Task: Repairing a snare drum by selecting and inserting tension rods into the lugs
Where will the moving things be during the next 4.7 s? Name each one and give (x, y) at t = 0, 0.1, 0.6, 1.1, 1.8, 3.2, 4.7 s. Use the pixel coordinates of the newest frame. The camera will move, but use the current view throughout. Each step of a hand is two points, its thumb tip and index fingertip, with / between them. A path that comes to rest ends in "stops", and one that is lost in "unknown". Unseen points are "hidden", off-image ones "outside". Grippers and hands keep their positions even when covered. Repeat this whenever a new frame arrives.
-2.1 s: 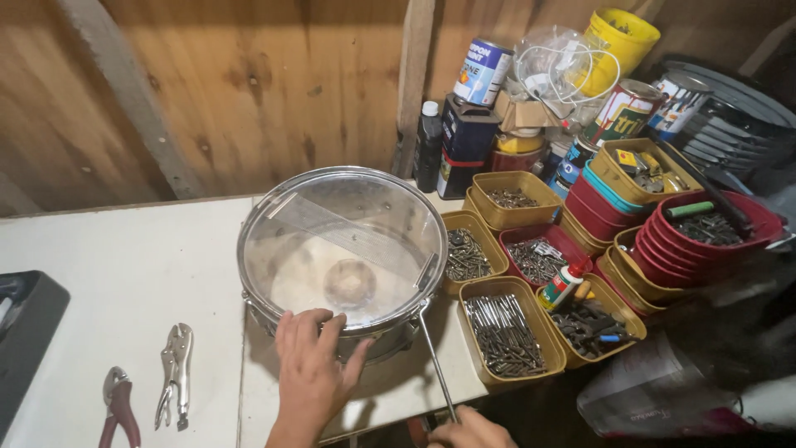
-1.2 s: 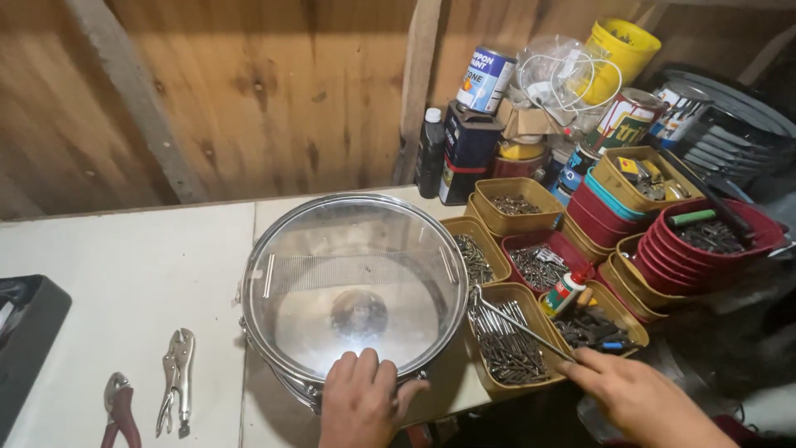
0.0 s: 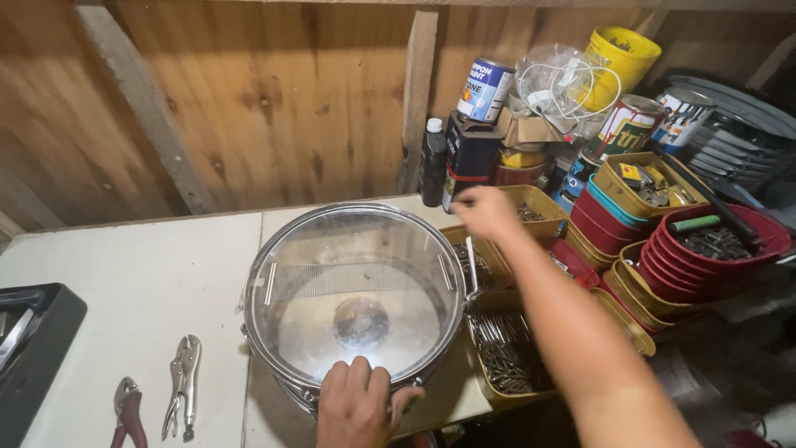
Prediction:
chrome snare drum with clear head: (354, 299) (355, 297) (353, 297) (345, 298) (344, 286) (346, 276) (342, 283)
long bent metal socket wrench: (471, 259) (482, 255) (524, 318) (503, 303) (473, 248) (486, 324) (477, 333)
left hand: (425, 386)/(376, 398) (426, 384)/(376, 396) (427, 382)/(378, 395) (431, 362)/(394, 373) (343, 384)/(322, 351) (368, 370)/(342, 346) (401, 364)/(360, 375)
right hand: (449, 205)/(453, 201) (475, 207)/(485, 206) (575, 342)/(585, 341) (510, 328)/(529, 326) (448, 245)/(461, 238) (437, 316)/(431, 291) (514, 406)/(490, 382)

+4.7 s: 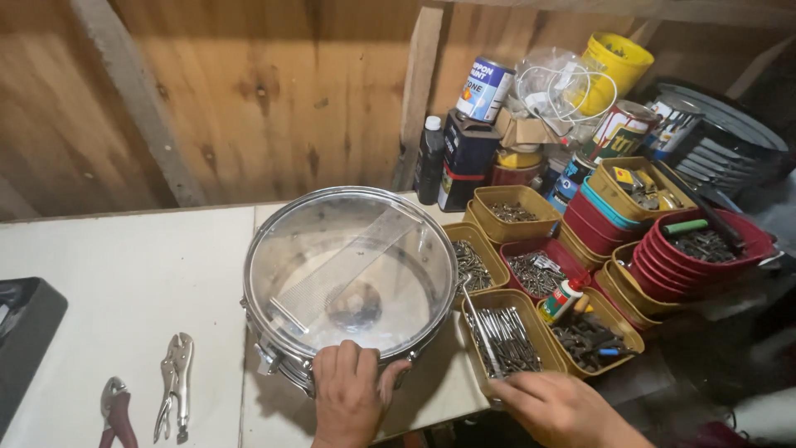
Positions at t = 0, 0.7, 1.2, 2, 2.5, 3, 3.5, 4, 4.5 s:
chrome snare drum with clear head: (350, 280) (354, 280) (357, 276) (349, 287) (344, 290) (346, 288) (347, 280) (365, 293) (343, 286)
long bent metal socket wrench: (481, 331) (440, 234) (513, 255) (513, 295) (496, 283) (461, 252) (464, 232) (480, 225) (442, 269)
left hand: (410, 362)/(368, 374) (409, 360)/(368, 372) (410, 362)/(369, 371) (410, 360)/(377, 371) (403, 362)/(384, 357) (396, 367)/(382, 353) (358, 378)/(328, 362) (426, 376)/(391, 387) (417, 357)/(383, 369)
right hand: (519, 402)/(495, 379) (407, 192)/(409, 185) (545, 221)/(550, 241) (557, 317)/(575, 330) (534, 309)/(545, 305) (483, 279)/(463, 277) (447, 257)/(461, 262) (477, 244)/(478, 247) (458, 303)/(456, 296)

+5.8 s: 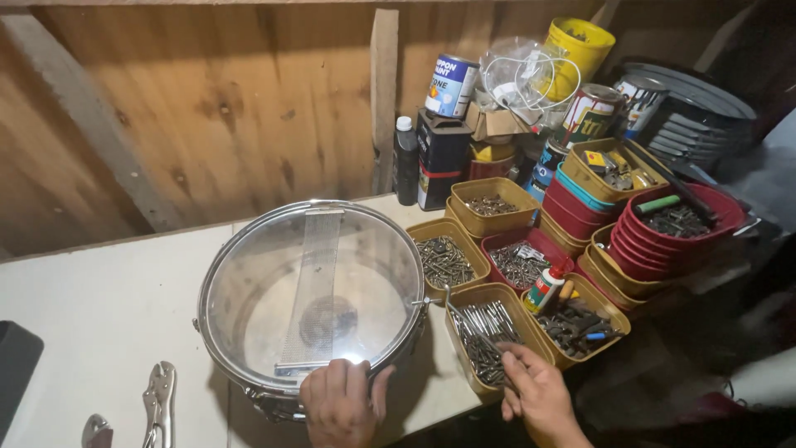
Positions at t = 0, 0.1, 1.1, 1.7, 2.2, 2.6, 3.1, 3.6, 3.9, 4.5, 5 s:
long bent metal socket wrench: (476, 332) (471, 343) (400, 347) (367, 348) (405, 256) (461, 271) (478, 288) (461, 249) (465, 255) (467, 259) (495, 250)
left hand: (392, 366)/(361, 381) (391, 366)/(360, 378) (365, 389)/(354, 366) (344, 400)/(351, 385) (376, 371)/(352, 371) (381, 375)/(354, 374) (389, 366)/(365, 366) (359, 402)/(331, 385) (343, 399)/(315, 407) (361, 384)/(330, 395) (352, 402)/(333, 382)
right hand: (504, 357)/(494, 349) (498, 370)/(487, 363) (369, 434)/(367, 414) (356, 396)/(348, 374) (373, 223)/(362, 217) (481, 250)/(484, 229) (519, 292)/(524, 278) (486, 241)/(493, 227) (486, 247)/(503, 236) (486, 268)/(509, 263) (424, 245)/(436, 246)

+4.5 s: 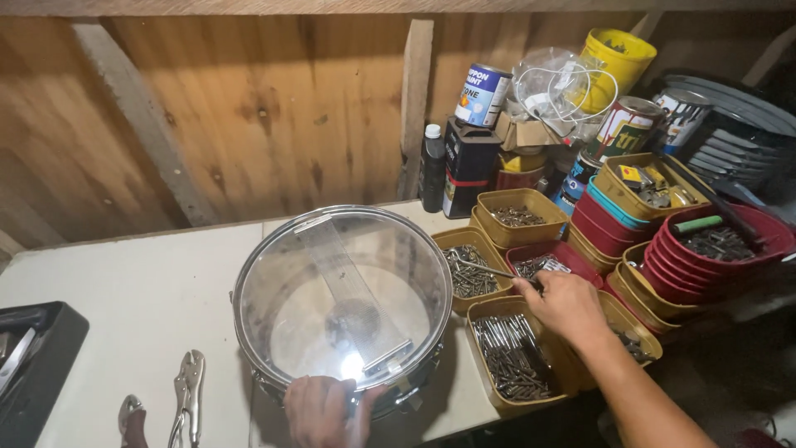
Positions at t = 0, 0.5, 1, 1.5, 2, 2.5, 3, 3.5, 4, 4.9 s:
chrome snare drum with clear head: (342, 304) (343, 307) (343, 306) (344, 301) (347, 287) (345, 285) (346, 289) (342, 301) stops
long bent metal socket wrench: (493, 270) (521, 263) (486, 256) (473, 246) (470, 291) (466, 290) (462, 288) (464, 291) (467, 289) (463, 277)
left hand: (382, 388)/(351, 396) (371, 405)/(354, 384) (367, 402)/(354, 381) (375, 392)/(359, 372) (399, 360)/(388, 346) (401, 362)/(386, 344) (400, 359)/(387, 347) (411, 372)/(397, 356) (410, 377)/(396, 359) (410, 388)/(397, 362)
right hand: (512, 281)/(535, 277) (450, 254)/(461, 255) (449, 257)/(466, 266) (458, 257)/(456, 262) (466, 301)/(448, 292) (456, 308)/(449, 303) (451, 302)/(458, 300) (454, 303)/(447, 299) (452, 300)/(447, 288) (484, 275)/(451, 278)

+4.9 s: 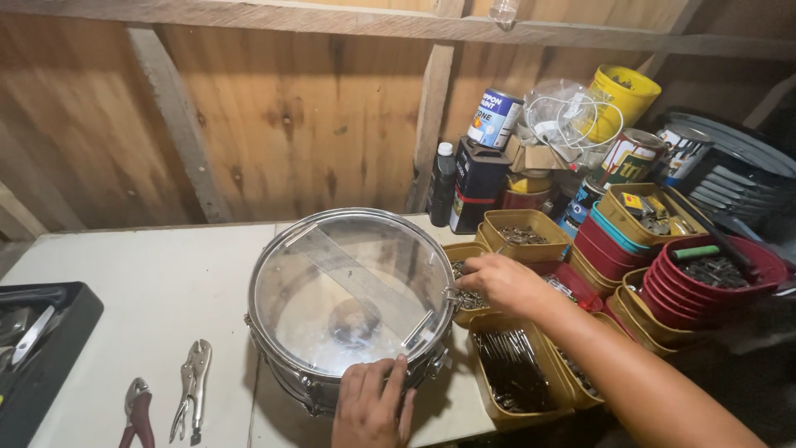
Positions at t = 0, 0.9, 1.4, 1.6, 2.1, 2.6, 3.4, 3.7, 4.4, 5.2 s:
long bent metal socket wrench: (468, 286) (477, 286) (481, 289) (486, 282) (477, 279) (465, 271) (498, 294) (526, 376) (518, 406) (520, 395)
left hand: (413, 385)/(403, 359) (411, 387)/(399, 359) (355, 390)/(324, 374) (368, 375)/(331, 378) (399, 368)/(362, 387) (399, 371)/(365, 387) (368, 443)/(356, 420) unknown
right hand: (488, 286)/(456, 287) (492, 289)/(463, 292) (477, 298)/(484, 284) (480, 289)/(490, 279) (472, 282)/(502, 296) (450, 275)/(474, 279) (485, 302)/(492, 288) (517, 383)/(521, 371) (512, 413)/(513, 396) (500, 396)/(503, 382)

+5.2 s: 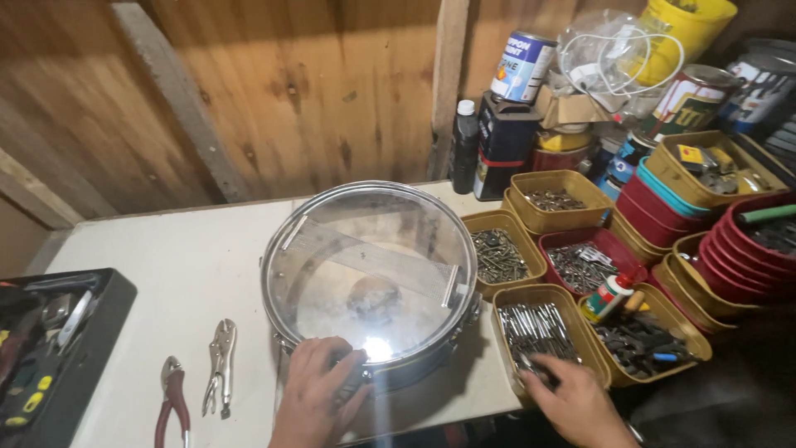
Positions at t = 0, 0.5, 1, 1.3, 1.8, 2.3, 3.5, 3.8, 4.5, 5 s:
long bent metal socket wrench: (547, 376) (499, 333) (503, 321) (506, 309) (513, 325) (486, 275) (469, 269) (506, 303) (520, 316) (519, 274)
left hand: (370, 387)/(363, 360) (355, 378)/(339, 353) (357, 378)/(339, 354) (393, 381)/(367, 368) (415, 383)/(389, 356) (373, 386)/(348, 355) (371, 386)/(350, 356) (371, 383)/(350, 357) (376, 386)/(349, 358) (410, 377)/(387, 362)
right hand: (524, 377)/(528, 361) (467, 333)/(469, 309) (465, 327)/(464, 304) (487, 312)/(487, 288) (495, 327)/(491, 303) (447, 351)/(435, 331) (448, 356)/(437, 342) (448, 352)/(443, 330) (440, 352)/(438, 327) (464, 311)/(475, 292)

